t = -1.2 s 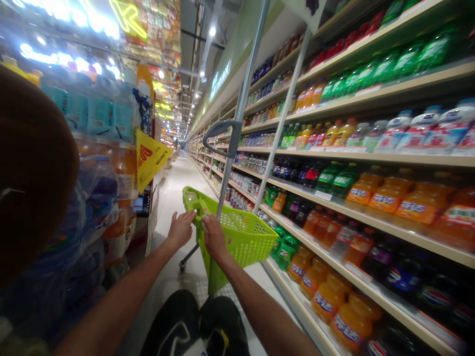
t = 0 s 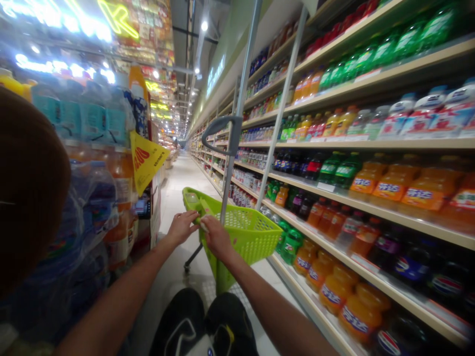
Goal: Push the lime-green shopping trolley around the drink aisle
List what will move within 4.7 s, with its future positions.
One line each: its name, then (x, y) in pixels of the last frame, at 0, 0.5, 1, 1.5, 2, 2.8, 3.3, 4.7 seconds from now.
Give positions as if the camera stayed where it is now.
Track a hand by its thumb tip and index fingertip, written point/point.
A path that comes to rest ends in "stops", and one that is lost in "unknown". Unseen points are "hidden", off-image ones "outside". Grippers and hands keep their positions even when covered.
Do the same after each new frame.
lime-green shopping trolley: (234, 234) (233, 234) (228, 234) (223, 231) (220, 232) (215, 236) stops
crumpled white wipe: (203, 223) (210, 222) (219, 223) (228, 224) (227, 224) (248, 227) (236, 222) (237, 221)
left hand: (198, 225)/(200, 216) (201, 226)/(202, 218) (209, 231)/(209, 220) (224, 233)/(220, 224) (220, 226)/(218, 218) (212, 227)/(212, 213) (212, 233)/(216, 215) (197, 235)/(200, 214)
right hand: (208, 232)/(199, 221) (214, 227)/(206, 219) (220, 228)/(214, 219) (231, 229)/(223, 223) (231, 230)/(224, 219) (250, 231)/(244, 220) (242, 229)/(234, 219) (241, 230)/(234, 217)

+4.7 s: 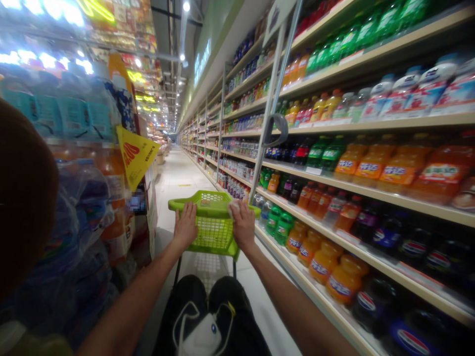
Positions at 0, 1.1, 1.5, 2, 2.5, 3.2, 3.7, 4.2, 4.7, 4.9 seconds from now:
crumpled white wipe: (232, 209) (230, 212) (201, 210) (197, 212) (198, 211) (199, 205) (199, 207) (202, 208) (234, 212) (228, 213)
left hand: (194, 226)/(196, 205) (229, 216)/(228, 205) (199, 214)/(201, 204) (192, 216)/(195, 206) (191, 215)/(193, 205) (196, 206)/(197, 201) (196, 209)/(197, 203) (197, 210)/(198, 204) (228, 214)/(232, 207) (221, 215)/(226, 207)
right hand: (236, 217)/(228, 206) (238, 217)/(235, 207) (238, 219)/(235, 209) (244, 221)/(240, 210) (244, 222)/(241, 210) (231, 233)/(229, 221) (210, 323)/(214, 328) (226, 279)/(222, 273) (247, 217)/(244, 210) (248, 219)/(244, 209)

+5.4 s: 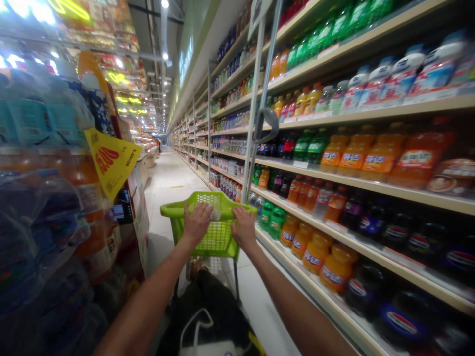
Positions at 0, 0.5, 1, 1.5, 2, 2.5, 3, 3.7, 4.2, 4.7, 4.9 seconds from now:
crumpled white wipe: (215, 214) (197, 211) (199, 211) (185, 209) (194, 211) (191, 213) (192, 214) (191, 212) (206, 211) (202, 209) (209, 210)
left hand: (207, 218)/(211, 208) (189, 217)/(193, 207) (191, 214)/(192, 205) (182, 211)/(182, 202) (191, 216)/(192, 206) (187, 218)/(191, 208) (187, 218)/(191, 208) (185, 216)/(188, 206) (198, 214)/(201, 205) (199, 213)/(199, 203) (206, 213)/(204, 198)
right hand: (234, 221)/(231, 210) (235, 221)/(231, 209) (235, 222)/(230, 210) (235, 222)/(232, 209) (236, 223)/(231, 208) (238, 224)/(231, 209) (238, 224)/(231, 209) (242, 224)/(235, 209) (240, 224)/(234, 209) (236, 220)/(233, 209) (222, 216)/(222, 202)

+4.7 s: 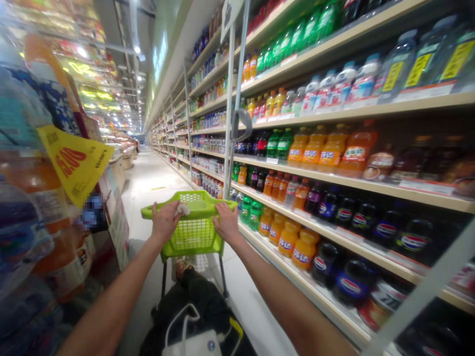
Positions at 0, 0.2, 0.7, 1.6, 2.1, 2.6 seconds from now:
lime-green shopping trolley: (191, 223) (191, 223) (191, 222) (184, 223) (178, 224) (178, 222)
crumpled white wipe: (183, 209) (190, 210) (168, 212) (208, 209) (207, 210) hidden
left hand: (180, 213)/(180, 203) (187, 212)/(184, 198) (169, 226)/(165, 207) (175, 224)/(174, 206) (185, 225)/(185, 210) (185, 223)/(183, 210)
right hand: (217, 217)/(214, 206) (203, 214)/(202, 201) (173, 220)/(167, 212) (210, 213)/(206, 207) (212, 212)/(207, 206) (215, 200)/(215, 199)

